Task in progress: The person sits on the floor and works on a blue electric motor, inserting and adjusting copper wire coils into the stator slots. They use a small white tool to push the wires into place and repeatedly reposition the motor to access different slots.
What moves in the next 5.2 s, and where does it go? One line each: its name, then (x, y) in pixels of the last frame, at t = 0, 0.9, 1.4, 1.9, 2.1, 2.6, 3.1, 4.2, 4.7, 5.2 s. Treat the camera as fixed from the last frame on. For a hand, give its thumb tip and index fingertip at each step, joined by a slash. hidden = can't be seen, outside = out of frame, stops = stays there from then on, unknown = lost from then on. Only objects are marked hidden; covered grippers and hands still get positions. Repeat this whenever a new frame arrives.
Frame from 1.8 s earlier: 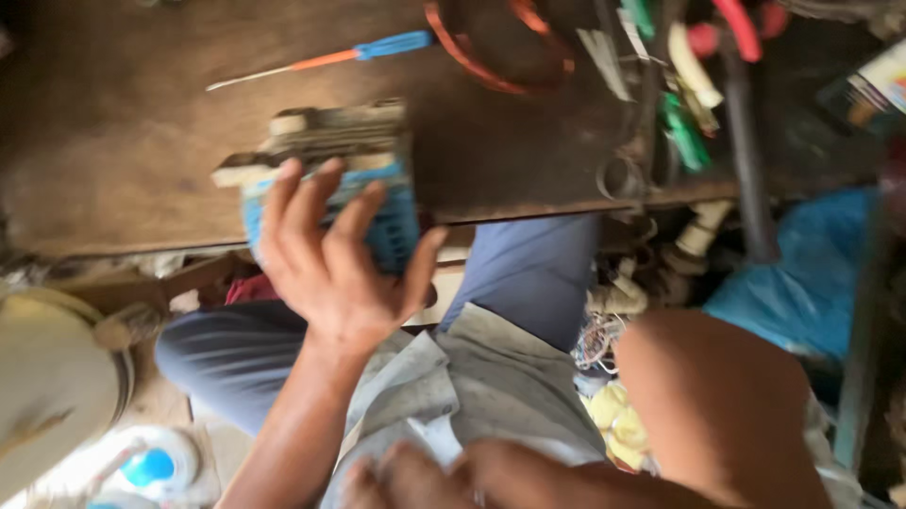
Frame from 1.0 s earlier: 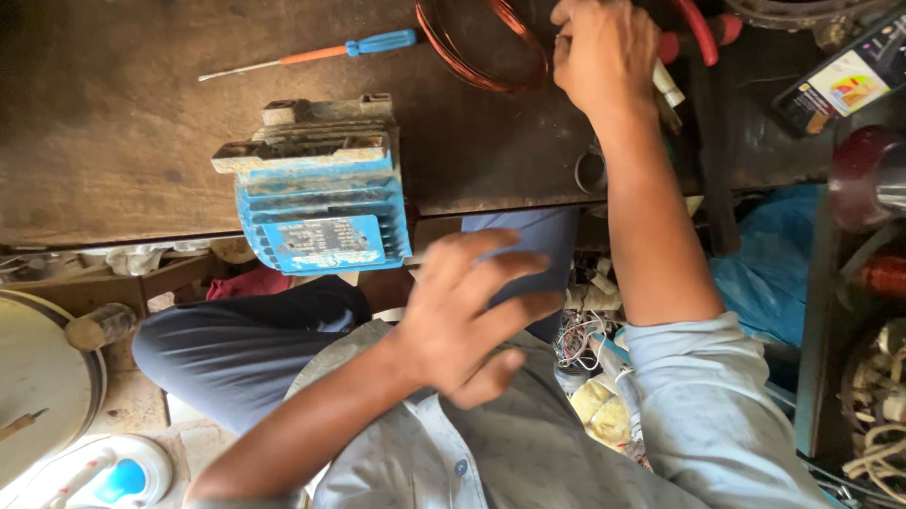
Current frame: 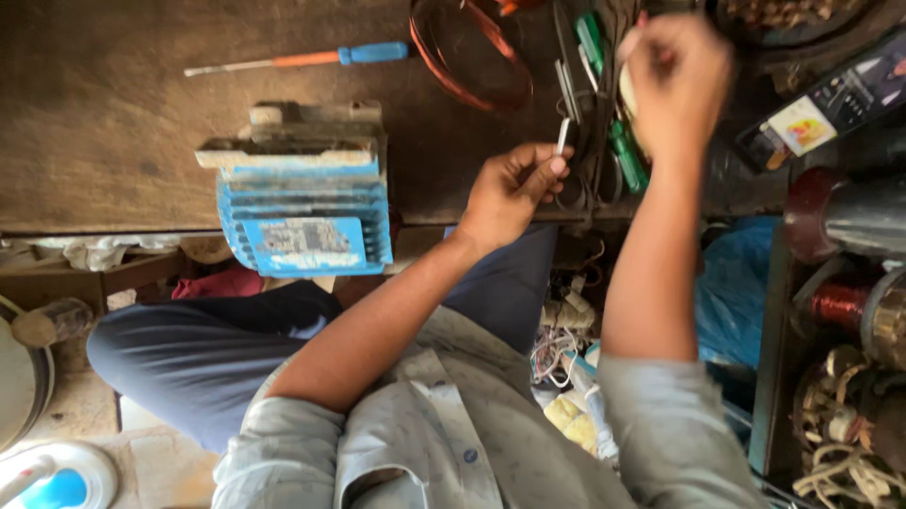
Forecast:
small white insulation strip: (562, 137) (582, 116) (593, 119) (591, 155) (599, 151) (591, 134) (583, 116) (594, 137) (601, 205) (524, 256)
brown cloth rag: (600, 134) (583, 152) (574, 179) (582, 165) (612, 117) (574, 147) (597, 154) stops
left hand: (561, 166)/(570, 157) (578, 143)/(579, 140) (578, 151)/(581, 147) (582, 164)/(579, 158) (583, 166)/(581, 159) (571, 145)/(575, 141) (577, 146)/(578, 139) (582, 123)/(585, 122) (570, 199)/(578, 187) (488, 322)/(479, 289)
right hand: (621, 47)/(631, 48) (614, 114)/(618, 104) (593, 134)/(626, 99) (613, 133)/(655, 123) (636, 104)/(676, 109) (583, 126)/(603, 112) (592, 130)/(595, 120) (603, 148)/(612, 152) (683, 144)/(678, 137) (537, 256)/(537, 238)

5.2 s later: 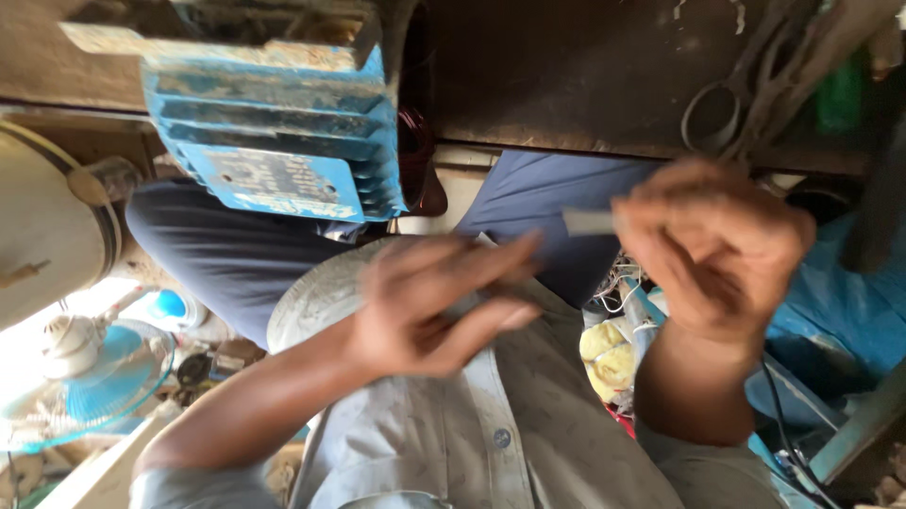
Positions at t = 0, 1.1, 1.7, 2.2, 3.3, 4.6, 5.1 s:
blue electric motor housing: (269, 96) (260, 107) (258, 96) (244, 119) (249, 120) (243, 130) (261, 114)
small white insulation strip: (595, 222) hidden (457, 18) (400, 106) hidden hidden hidden
left hand: (515, 314)/(512, 266) (209, 92)/(238, 71) (212, 117)/(228, 55) (127, 71)/(184, 66) (153, 107)/(185, 71) (186, 126)/(181, 68) (229, 108)/(207, 61)
right hand: (615, 225)/(622, 199) (383, 103)/(410, 26) (419, 104)/(437, 19) (435, 121)/(429, 108) (404, 128)/(406, 120) (385, 124)/(380, 104) (399, 122)/(413, 26)

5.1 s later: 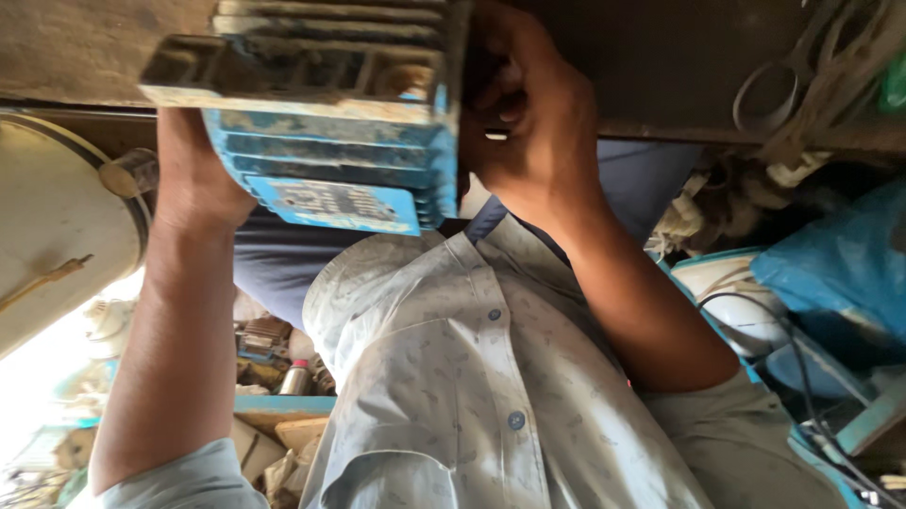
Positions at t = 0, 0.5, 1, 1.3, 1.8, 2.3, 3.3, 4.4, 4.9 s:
blue electric motor housing: (333, 113) (464, 88) (478, 64) (484, 25) (527, 24) (494, 29) (477, 39) (369, 66) outside
left hand: (286, 100)/(262, 53) (340, 95)/(320, 48) (363, 98)/(333, 24) (388, 67)/(368, 42) (438, 71)/(444, 39) (392, 70)/(386, 25) (392, 73)/(375, 34) (337, 89)/(314, 15) (422, 132)/(337, 29)
right hand: (454, 110)/(473, 14) (536, 76)/outside (493, 14)/outside (510, 16)/outside outside outside outside unknown

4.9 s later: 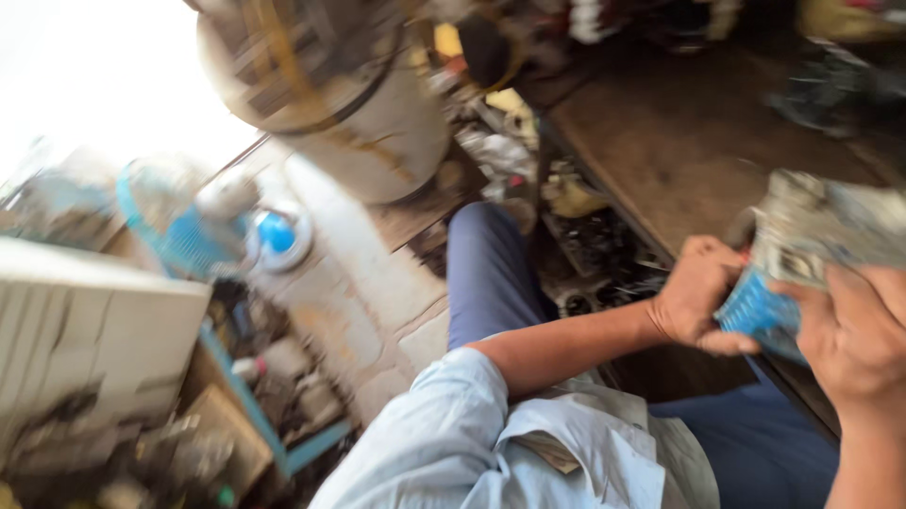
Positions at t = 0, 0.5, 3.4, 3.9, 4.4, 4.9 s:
blue electric motor housing: (821, 262) (871, 266) hidden (754, 220) (801, 222) (717, 262)
left hand: (754, 354)/(755, 284) (819, 379)/(797, 274) (746, 309)/(751, 297) (735, 272)/(746, 206) (776, 281)/(819, 222) (677, 310)/(719, 275)
right hand: (805, 283)/(824, 288) (868, 330)/(884, 312) (771, 322)/(771, 314) (761, 297)/(754, 291) (767, 305)/(773, 299) (705, 301)/(740, 287)

